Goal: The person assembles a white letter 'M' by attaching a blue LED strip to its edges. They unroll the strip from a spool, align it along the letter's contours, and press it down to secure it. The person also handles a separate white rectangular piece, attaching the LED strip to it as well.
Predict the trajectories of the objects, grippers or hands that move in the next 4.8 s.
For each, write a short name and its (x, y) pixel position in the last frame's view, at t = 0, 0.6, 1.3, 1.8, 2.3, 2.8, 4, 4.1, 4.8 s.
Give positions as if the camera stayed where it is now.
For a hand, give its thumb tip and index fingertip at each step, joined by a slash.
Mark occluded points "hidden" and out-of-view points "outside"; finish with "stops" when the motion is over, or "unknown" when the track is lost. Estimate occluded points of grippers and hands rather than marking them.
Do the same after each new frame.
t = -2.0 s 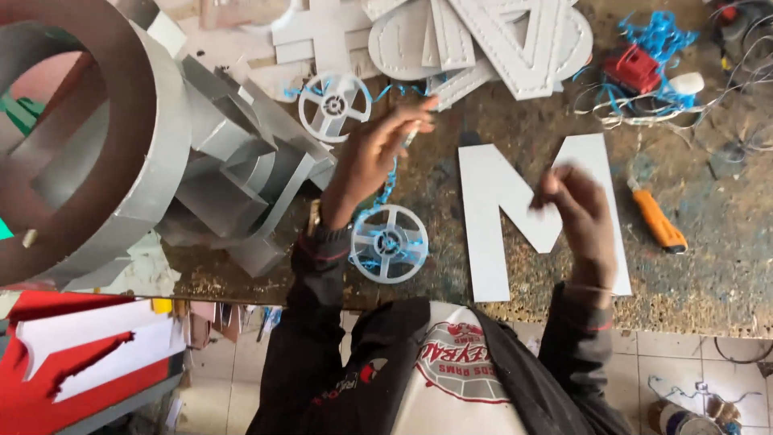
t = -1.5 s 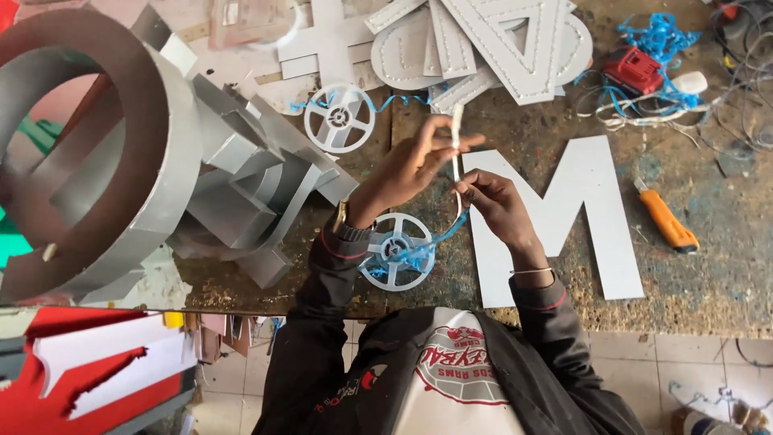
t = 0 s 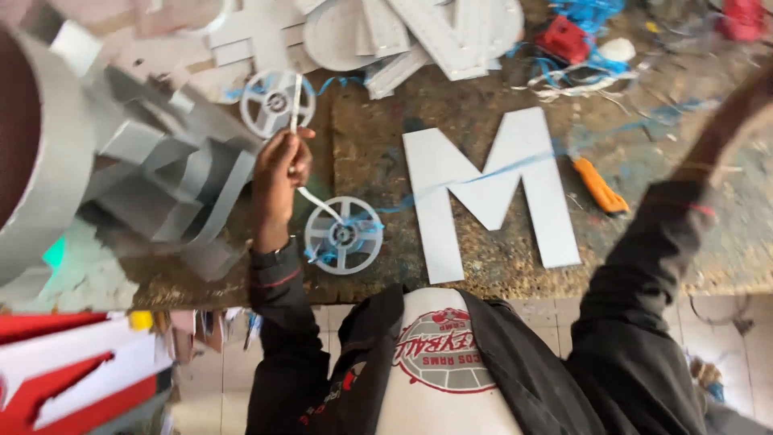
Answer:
white plastic spool: (343, 236) (343, 236) (420, 170) (413, 177) (422, 184) (418, 204) (374, 190) stops
white LED strip with blue backing: (297, 169) (337, 181) (250, 124) (306, 129) (382, 132) (451, 199) (432, 186) (438, 184) (445, 146)
tangle of blue backing tape: (380, 215) (359, 242) (462, 157) (446, 165) (472, 159) (618, 105) (606, 144) (611, 147) hidden
left hand: (297, 138)/(312, 138) (341, 137)/(357, 133) (258, 130)/(268, 125) (311, 129)/(326, 126) (396, 142)/(395, 134) (431, 186)/(441, 173) (397, 186)/(398, 191) (384, 183)/(387, 192) (329, 175)/(338, 182)
right hand: outside/(765, 43) (383, 238)/(375, 239) (728, 70)/(712, 63) (386, 155)/(391, 150) (467, 105)/(470, 104) (718, 50)/(706, 53) (474, 188)/(473, 190) (499, 180)/(499, 183) unknown

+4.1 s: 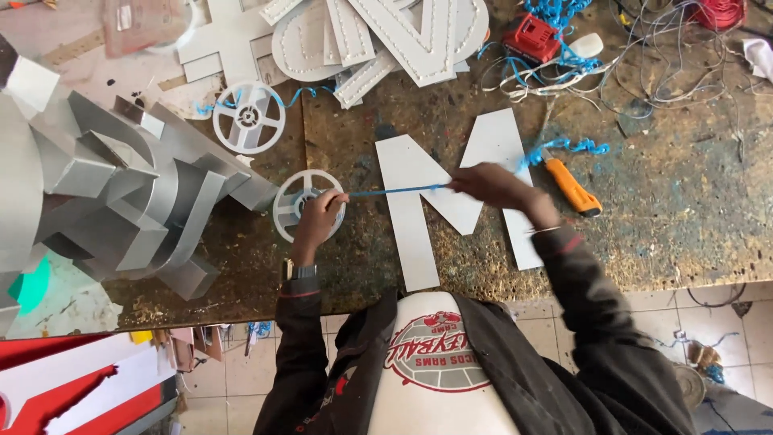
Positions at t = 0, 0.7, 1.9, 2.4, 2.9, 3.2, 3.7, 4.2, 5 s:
white letter M: (463, 208) (463, 208) (499, 188) (491, 191) (503, 191) (497, 191) (481, 179) stops
white LED strip with blue backing: (399, 190) (410, 150) (343, 241) (407, 215) (412, 217) (418, 227) (401, 176) (426, 203) (444, 200)
tangle of blue backing tape: (562, 149) hidden (701, 89) stops
orange utility knife: (571, 185) (571, 185) (571, 185) (571, 185) (571, 185) (607, 194) (624, 200) (637, 202) (637, 202)
left hand: (345, 192)/(351, 199) (292, 185)/(302, 191) (330, 190)/(345, 181) (420, 223)/(415, 212) (418, 227)/(417, 206) (425, 235)/(425, 217) (409, 185)/(403, 161) (441, 208)/(445, 203) (423, 184)/(422, 176)

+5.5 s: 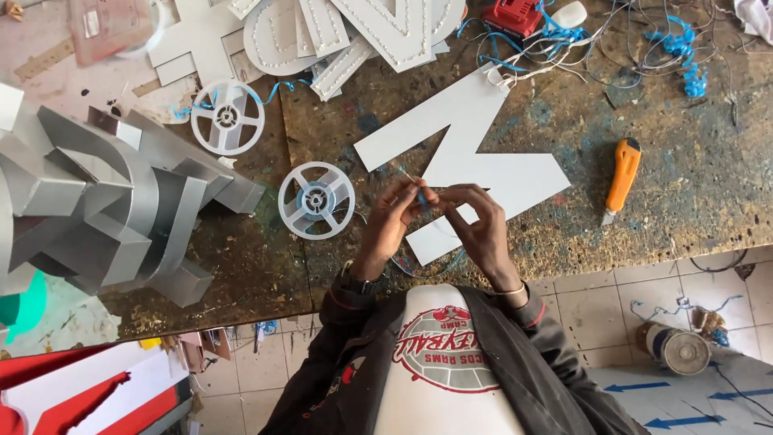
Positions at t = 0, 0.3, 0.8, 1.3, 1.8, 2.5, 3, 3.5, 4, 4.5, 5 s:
white LED strip with blue backing: (423, 190) (421, 193) (421, 196) (423, 193) (429, 195) (439, 191) stops
left hand: (411, 186)/(421, 181) (418, 187)/(420, 183) (414, 189)/(418, 187) (424, 195)/(426, 189) (424, 191)/(425, 190) (440, 200)/(434, 196) stops
right hand: (441, 206)/(437, 199) (425, 207)/(430, 199) (421, 210)/(425, 204) (430, 205)/(433, 201) (441, 196)/(445, 195) (438, 199)/(435, 198) stops

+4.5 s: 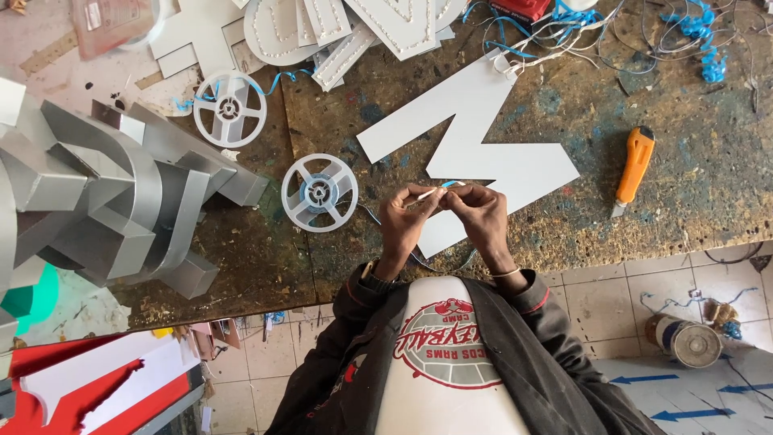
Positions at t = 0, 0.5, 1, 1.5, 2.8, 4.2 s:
white LED strip with blue backing: (440, 187) (441, 190) (441, 193) (436, 193) (240, 255) (386, 126)
left hand: (444, 193)/(436, 191) (443, 193)/(435, 192) (446, 201)/(438, 197) (433, 199)/(426, 196) outside/(65, 252) (386, 129)/(388, 122)
right hand: (443, 197)/(440, 196) (441, 197)/(440, 197) (442, 202)/(442, 203) (432, 204)/(436, 200) (471, 197)/(465, 202) (483, 183)/(497, 153)

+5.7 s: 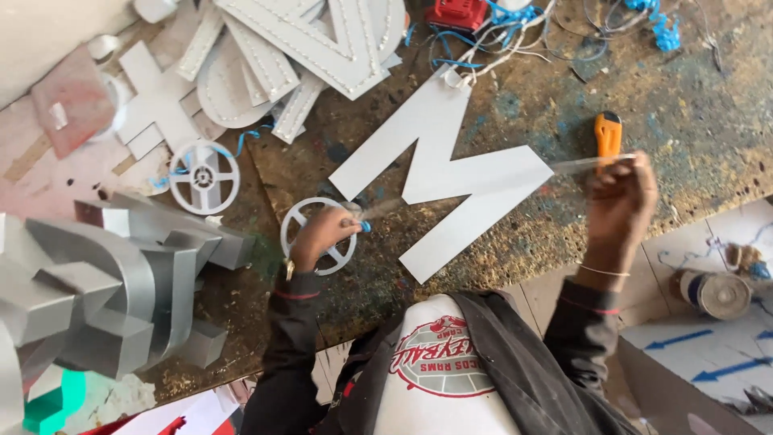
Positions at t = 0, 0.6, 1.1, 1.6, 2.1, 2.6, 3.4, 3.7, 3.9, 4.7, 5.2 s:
white LED strip with blue backing: (471, 185) (465, 174) (444, 200) (420, 232) (455, 195) (458, 170) stops
left hand: (362, 225)/(359, 231) (295, 211)/(281, 211) (536, 226)/(534, 199) (469, 228)/(472, 231) (450, 196)/(452, 202) (451, 171)/(453, 178) (457, 171)/(454, 171) (452, 166)/(451, 169) (453, 169)/(452, 171) stops
right hand: (632, 158)/(630, 162) (682, 153)/(675, 158) (594, 190)/(582, 190) (528, 198)/(516, 203) (507, 167)/(509, 169) (504, 164)/(507, 159) (528, 161)/(527, 150) (529, 157)/(534, 142) (527, 157)/(531, 144) (527, 153)/(535, 141) (522, 157)/(537, 154)

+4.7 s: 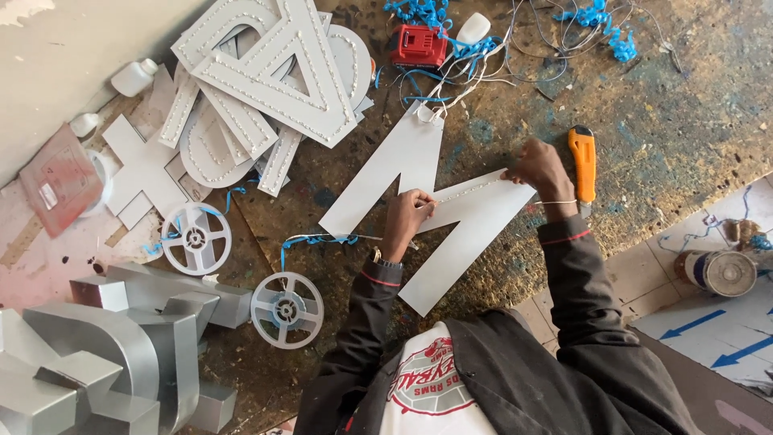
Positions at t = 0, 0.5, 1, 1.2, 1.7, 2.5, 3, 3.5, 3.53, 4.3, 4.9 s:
white letter M: (423, 203) (423, 203) (423, 203) (423, 203) (423, 209) (467, 222) stops
white LED strip with blue backing: (440, 201) (439, 201) (438, 201) (440, 201) (420, 210) (431, 258) (418, 239) (403, 243) (401, 245) (416, 247) (426, 216)
left hand: (435, 204)/(434, 204) (435, 208)/(433, 209) (434, 207)/(431, 208) (436, 206)/(431, 208) (419, 213)/(416, 215) (412, 306)/(410, 309) (391, 262)/(396, 256) (363, 272)/(358, 250) (356, 274)/(352, 256) (399, 266)/(390, 245) (444, 206)/(442, 206)
right hand: (507, 176)/(513, 162) (502, 182)/(516, 177) (503, 182)/(513, 182) (504, 182)/(514, 181) (419, 254)/(442, 217) (496, 220)/(481, 205) (462, 223)/(459, 213) (463, 219)/(460, 214) (464, 219)/(459, 214) (460, 215)/(460, 209) (464, 209)/(462, 206)

